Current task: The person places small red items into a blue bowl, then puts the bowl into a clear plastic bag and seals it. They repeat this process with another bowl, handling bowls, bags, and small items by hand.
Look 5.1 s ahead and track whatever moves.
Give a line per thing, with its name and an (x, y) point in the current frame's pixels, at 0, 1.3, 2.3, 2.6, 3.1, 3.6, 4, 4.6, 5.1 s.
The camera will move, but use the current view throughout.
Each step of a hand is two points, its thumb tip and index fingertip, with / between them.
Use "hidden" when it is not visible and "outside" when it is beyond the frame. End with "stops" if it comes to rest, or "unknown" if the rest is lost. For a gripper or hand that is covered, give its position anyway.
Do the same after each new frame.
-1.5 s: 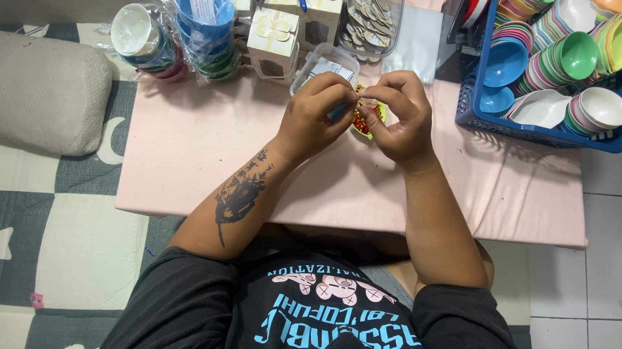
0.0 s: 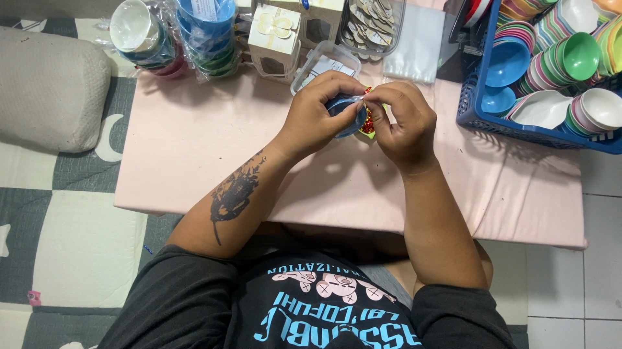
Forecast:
blue bowl wrapped in clear bag: (345, 114) (346, 119) (348, 125) (348, 124) (346, 119) (345, 121) (344, 131) (347, 129) (360, 111)
left hand: (362, 106)/(364, 89) (359, 103)/(362, 91) (367, 110)/(370, 97) (361, 114)/(370, 106) (359, 113)/(369, 103) (359, 111)/(367, 103) (365, 119)/(365, 105) (363, 117)/(361, 102) (362, 101)/(361, 80)
right hand: (367, 95)/(366, 96) (372, 92)/(368, 93) (379, 97)/(375, 103) (375, 100)/(370, 108) (374, 102)/(371, 109) (368, 107)/(368, 104) (368, 111)/(370, 117) (369, 104)/(367, 106) (389, 90)/(385, 94)

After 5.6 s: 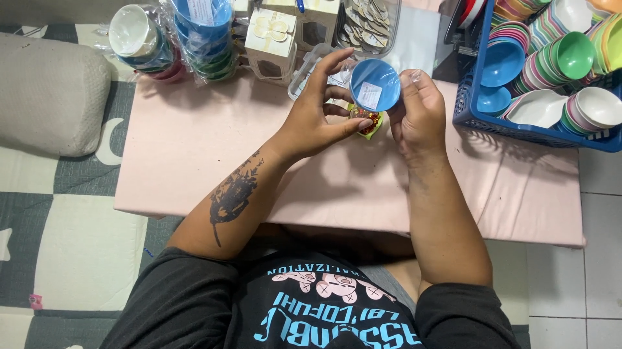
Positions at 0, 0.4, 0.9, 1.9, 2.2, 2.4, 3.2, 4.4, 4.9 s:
blue bowl wrapped in clear bag: (375, 85) (352, 94) (354, 125) (350, 98) (355, 104) (360, 106) (286, 122) hidden (141, 25)
left hand: (369, 124)/(351, 53) (366, 121)/(356, 63) (350, 101)/(354, 100) (339, 90)/(345, 75) (350, 99)/(340, 65) (370, 125)/(349, 55) (290, 153)/(292, 87) unknown
right hand: (405, 75)/(399, 82) (385, 84)/(380, 82) (373, 99)/(373, 103) (374, 93)/(375, 88) (377, 88)/(376, 95) (378, 93)/(380, 99) (350, 120)/(349, 109) (355, 123)/(353, 105) (354, 124)/(351, 107)

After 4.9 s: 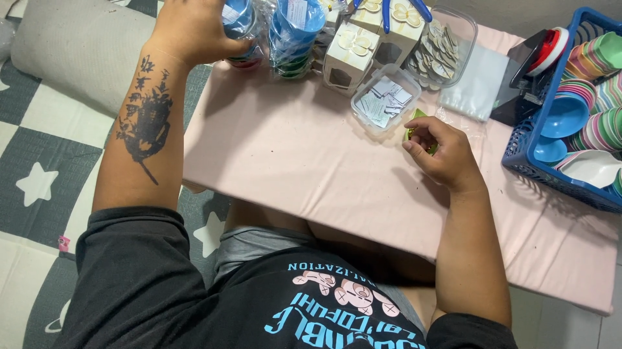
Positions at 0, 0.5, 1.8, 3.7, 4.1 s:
blue bowl wrapped in clear bag: (236, 16) (238, 16) (244, 27) (235, 20) (244, 14)
left hand: (247, 42)/outside (257, 48)/outside (257, 64)/(249, 0) (259, 59)/outside unknown
right hand: (407, 144)/(407, 128) (408, 143)/(408, 127) (407, 144)/(408, 128) (406, 144)/(407, 129) (431, 126)/(427, 119)

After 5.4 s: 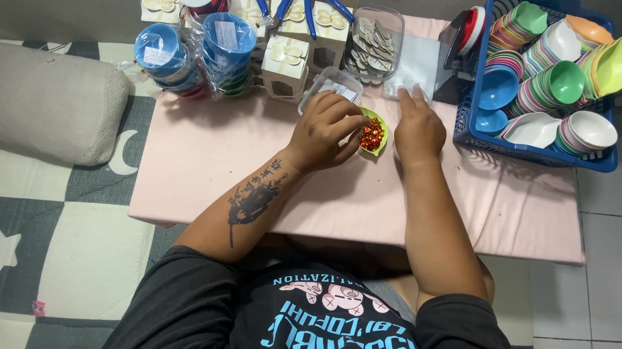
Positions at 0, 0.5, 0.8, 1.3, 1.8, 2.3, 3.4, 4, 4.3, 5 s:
clear plastic bag: (413, 68) (413, 71) (415, 72) (377, 129) (343, 73) (333, 98) (326, 89) stops
left hand: (362, 126)/(367, 123) (362, 127)/(365, 123) (361, 126)/(368, 119) (371, 133)/(375, 125) (339, 93)/(345, 93) (370, 121)/(368, 111) (355, 106)/(355, 109) (327, 88)/(344, 77) (314, 82)/(330, 75) (325, 83)/(341, 83)
right hand: (411, 107)/(403, 89) (407, 98)/(408, 104) (406, 98)/(405, 99) (387, 122)/(388, 120) (380, 119)/(388, 85) (369, 119)/(370, 118) (374, 118)/(373, 101) (386, 108)/(378, 112) (368, 128)/(369, 103) (359, 127)/(353, 109)

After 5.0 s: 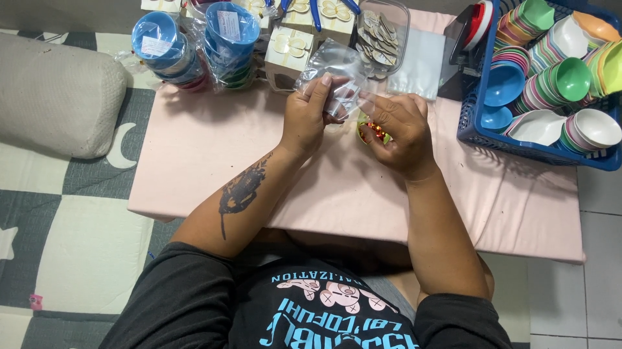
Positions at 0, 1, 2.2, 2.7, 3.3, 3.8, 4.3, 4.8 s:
small blue bowl: (496, 118) (496, 118) (496, 118) (496, 118) (496, 118) (496, 118) (498, 121) (515, 105)
clear plastic bag: (333, 80) (347, 96) (337, 96) (342, 96) (343, 99) (344, 101) stops
left hand: (329, 77)/(345, 77) (337, 81)/(349, 72) (346, 103)/(347, 61) (331, 84)/(342, 64) (333, 87)/(342, 64) (335, 89)/(345, 70) stops
right hand: (363, 122)/(357, 104) (365, 124)/(363, 115) (355, 136)/(350, 101) (369, 143)/(352, 116) (507, 91)/(502, 80) (482, 128)/(484, 119) (489, 121)/(483, 125) (523, 104)/(520, 107)

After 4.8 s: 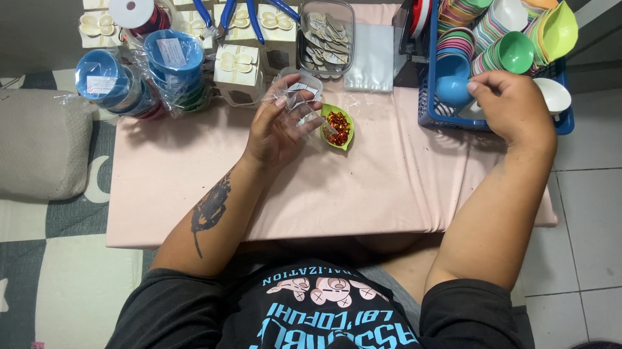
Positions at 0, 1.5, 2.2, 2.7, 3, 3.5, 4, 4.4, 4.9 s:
small blue bowl: (454, 91) (304, 164) (337, 142) (330, 151) (334, 144) (311, 132) (299, 135) (309, 122) (306, 122)
clear plastic bag: (299, 111) (310, 125) (301, 114) (299, 113) (307, 122) (282, 89) (287, 84) stops
left hand: (285, 99)/(297, 79) (307, 105)/(318, 96) (290, 99)/(304, 79) (293, 95)/(303, 80) (324, 124)/(322, 105) (291, 91)/(293, 97) (299, 94)/(299, 98) (310, 103)/(309, 99) (320, 108)/(318, 99)
right hand: (472, 84)/(470, 87) (332, 162)/(329, 160) (356, 108)/(349, 109) (332, 117)/(327, 118) (338, 105)/(335, 119) (356, 122)/(348, 113) (332, 141)/(337, 128) (325, 138)/(335, 127) (320, 139)/(332, 126)

